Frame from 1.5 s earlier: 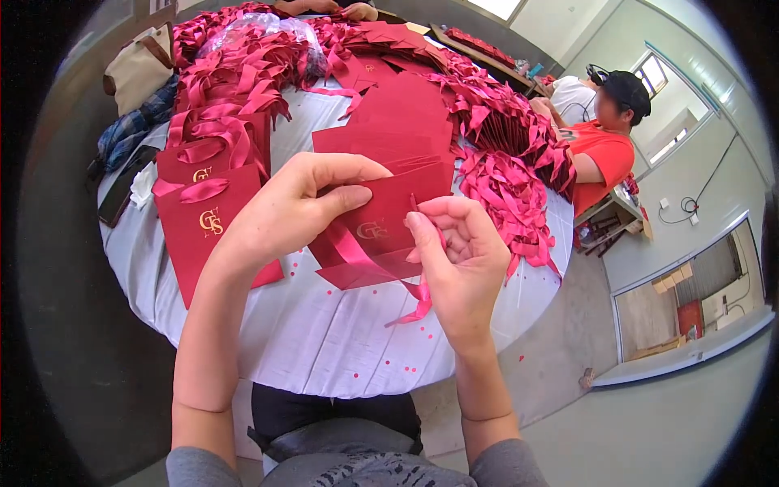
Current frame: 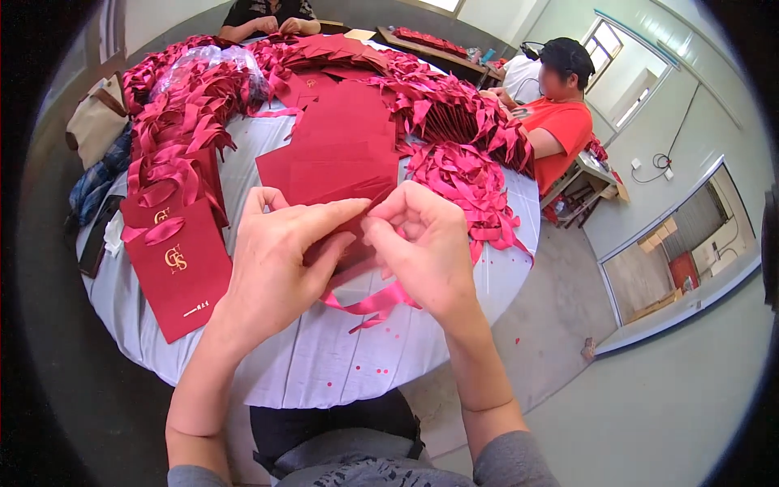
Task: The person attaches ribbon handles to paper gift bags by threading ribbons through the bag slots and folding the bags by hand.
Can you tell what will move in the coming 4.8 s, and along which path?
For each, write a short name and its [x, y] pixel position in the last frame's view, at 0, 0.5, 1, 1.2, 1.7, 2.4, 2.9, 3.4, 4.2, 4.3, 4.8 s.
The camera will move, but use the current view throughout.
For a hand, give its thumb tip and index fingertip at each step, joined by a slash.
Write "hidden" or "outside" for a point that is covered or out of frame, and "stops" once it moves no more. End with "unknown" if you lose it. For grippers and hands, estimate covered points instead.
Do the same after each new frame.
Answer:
red paper gift bag with gold logo: [353, 253] [367, 256] [385, 262] [383, 261] [384, 255] [385, 260] [350, 257] [356, 277] [346, 300] [346, 301] [305, 274]
pink satin ribbon: [371, 302] [372, 286] [385, 286] [387, 282] [376, 224] [385, 200] [349, 231] [355, 243] [341, 256] [341, 256] [335, 184]
left hand: [344, 240]/[361, 206] [355, 248]/[358, 236] [366, 258]/[368, 250] [366, 256]/[369, 247] [356, 251]/[361, 241] [363, 252]/[360, 244] [312, 205]/[322, 197] [269, 207]/[262, 243] [310, 222]/[293, 237] [309, 222]/[293, 238] [308, 217]/[332, 229]
right hand: [371, 222]/[379, 226] [392, 240]/[400, 219] [383, 238]/[393, 235] [378, 236]/[388, 231] [389, 138]/[383, 146] [370, 213]/[353, 214] [377, 177]/[371, 191] [385, 187]/[374, 207] [359, 221]/[356, 223] [359, 221]/[357, 223] [436, 172]/[351, 180]

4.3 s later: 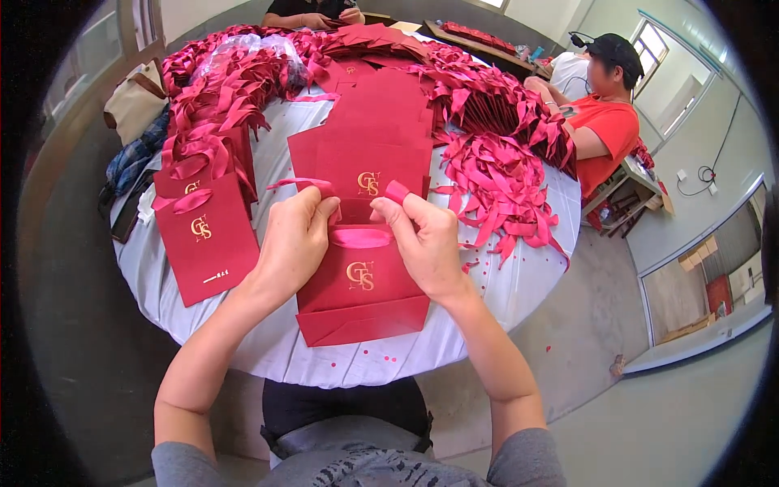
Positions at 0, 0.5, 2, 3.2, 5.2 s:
red paper gift bag with gold logo: [363, 282] [324, 252] [320, 252] [336, 230] [324, 252]
pink satin ribbon: [362, 237] [360, 165] hidden [370, 157] [350, 159]
pink satin ribbon: [421, 276] [421, 276] [421, 276] [441, 254] [357, 232]
left hand: [332, 201]/[316, 216] [330, 195]/[354, 210] [261, 220]/[275, 200] [292, 200]/[287, 191] [293, 206]/[306, 205]
right hand: [380, 202]/[379, 205] [458, 154]/[373, 160] [326, 230]/[326, 199] [396, 310]/[397, 297] [332, 224]/[335, 216]

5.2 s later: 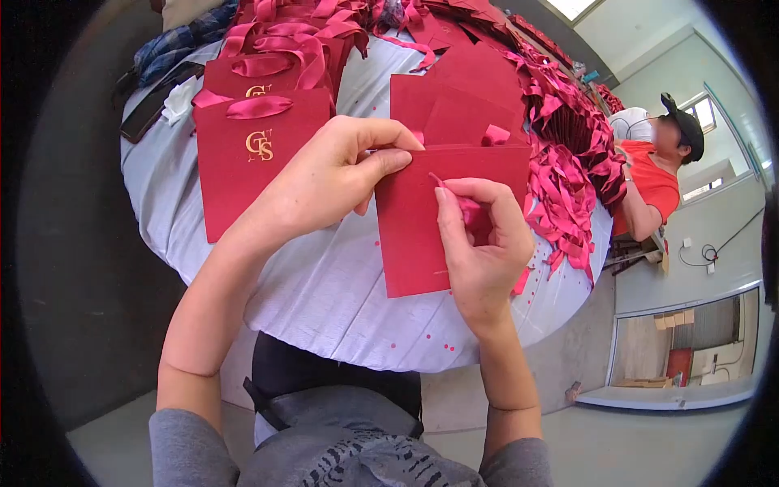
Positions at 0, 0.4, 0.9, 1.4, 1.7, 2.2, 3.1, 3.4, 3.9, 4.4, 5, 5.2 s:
red paper gift bag with gold logo: [426, 222] [427, 232] [425, 220] [436, 221] [433, 228] [426, 230] [423, 224] [417, 227] [424, 233] [426, 239] [441, 243] [448, 264]
pink satin ribbon: [494, 135] [500, 144] [492, 127] [494, 124] [502, 129] [496, 129] [481, 120] [477, 124] [483, 135] [487, 144] [518, 151] [463, 182]
pink satin ribbon: [470, 213] [468, 224] [469, 224] [492, 213] [488, 223] [479, 230] [466, 223] [451, 226] [461, 241] [469, 247] [483, 211] [483, 239]
left hand: [407, 158]/[417, 161] [414, 185]/[421, 169] [409, 194]/[419, 166] [409, 193]/[418, 168] [419, 192]/[425, 172] [416, 194]/[424, 173] [411, 202]/[421, 174] [411, 202]/[423, 174] [417, 211]/[427, 182] [420, 213]/[430, 185] [422, 217]/[444, 185] [431, 231]/[456, 213]
right hand: [443, 194]/[454, 188] [439, 203]/[454, 201] [440, 206]/[454, 198] [449, 200]/[460, 196] [454, 206]/[467, 203] [451, 206]/[461, 204] [438, 205]/[453, 197] [436, 197]/[446, 194] [439, 218]/[449, 214] [448, 214]/[456, 210] [449, 218]/[482, 187] [462, 233]/[478, 226]

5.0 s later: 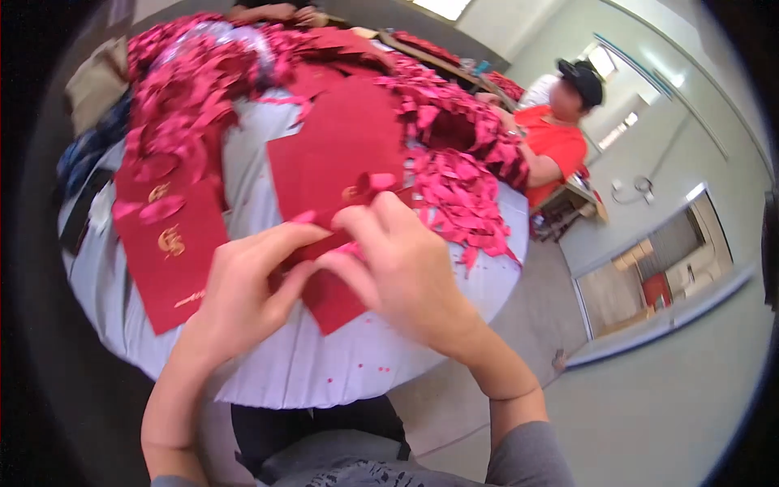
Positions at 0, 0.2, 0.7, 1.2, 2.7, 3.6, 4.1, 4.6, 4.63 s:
red paper gift bag with gold logo: [333, 286] [341, 303] [375, 297] [378, 291] [352, 266] [334, 261] [321, 270] [347, 287] [344, 288]
pink satin ribbon: [377, 183] [332, 230] hidden hidden [359, 203] [341, 201] [327, 204] [326, 216] [325, 217]
pink satin ribbon: [349, 251] [355, 272] [368, 320] [342, 238] [325, 277] [354, 281] [343, 288] [372, 308] [372, 309]
left hand: [311, 269]/[319, 236] [319, 279]/[330, 259] [311, 282]/[321, 265] [336, 273]/[330, 268] [306, 252]/[296, 246] [290, 243]/[279, 234] [267, 247]/[262, 239] [314, 272]/[305, 249] [316, 275]/[306, 252]
right hand: [333, 262]/[352, 227] [345, 273]/[359, 262] [339, 252]/[334, 254] [341, 197]/[337, 196] [338, 295]/[337, 285] [410, 310]/[406, 304] [603, 269]/[609, 252] [374, 249]/[374, 237] [360, 241]/[362, 231]

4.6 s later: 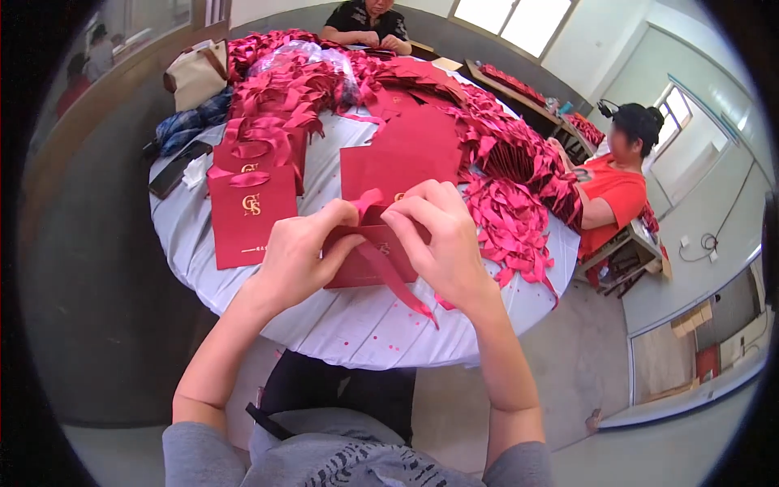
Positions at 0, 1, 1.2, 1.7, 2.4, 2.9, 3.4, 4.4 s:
red paper gift bag with gold logo: [372, 253] [371, 252] [368, 251] [386, 258] [394, 244] [391, 233] [390, 242] [394, 249]
pink satin ribbon: [370, 198] [374, 175] [382, 180] [402, 193] [428, 209] [415, 185] stops
pink satin ribbon: [392, 278] [395, 264] [390, 266] [383, 272] [360, 267] [372, 267] [434, 262] [400, 261]
left hand: [355, 241]/[350, 220] [362, 238]/[359, 221] [356, 232]/[354, 217] [381, 223]/[388, 209] [381, 222]/[386, 212] [369, 203]/[380, 193] [388, 211]/[407, 203] [400, 213]/[411, 210]
right hand: [390, 219]/[394, 213] [371, 192]/[379, 195] [382, 216]/[389, 213] [402, 223]/[404, 216] [367, 281]/[375, 277] [385, 315]/[383, 307] [482, 298]/[481, 289] [438, 228]/[421, 237]

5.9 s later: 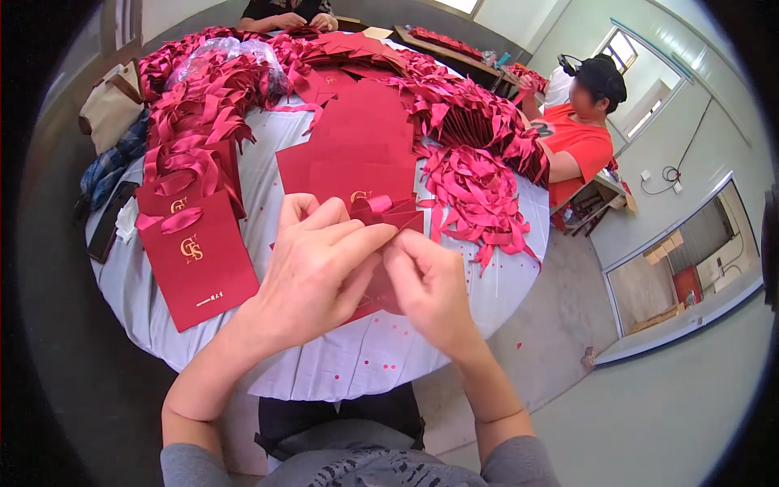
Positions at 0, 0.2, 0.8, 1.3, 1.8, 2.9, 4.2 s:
red paper gift bag with gold logo: [377, 268] [378, 265] [379, 275] [390, 295] [383, 283] [393, 289] [401, 296]
pink satin ribbon: [379, 205] [384, 202] [385, 215] [396, 229] [391, 218] hidden hidden
pink satin ribbon: [385, 286] [381, 285] [388, 288] [395, 290] [400, 281] [427, 213] [401, 224]
left hand: [368, 259]/[384, 230] [365, 254]/[387, 223] [364, 259]/[378, 244] [367, 278]/[375, 272] [366, 273]/[378, 260] [380, 285]/[379, 271] [394, 289]/[374, 289]
right hand: [390, 250]/[394, 261] [386, 253]/[388, 254] [387, 256]/[405, 231] [384, 266]/[392, 267] [394, 242]/[393, 249] [397, 238]/[387, 235] [397, 249]/[384, 235]

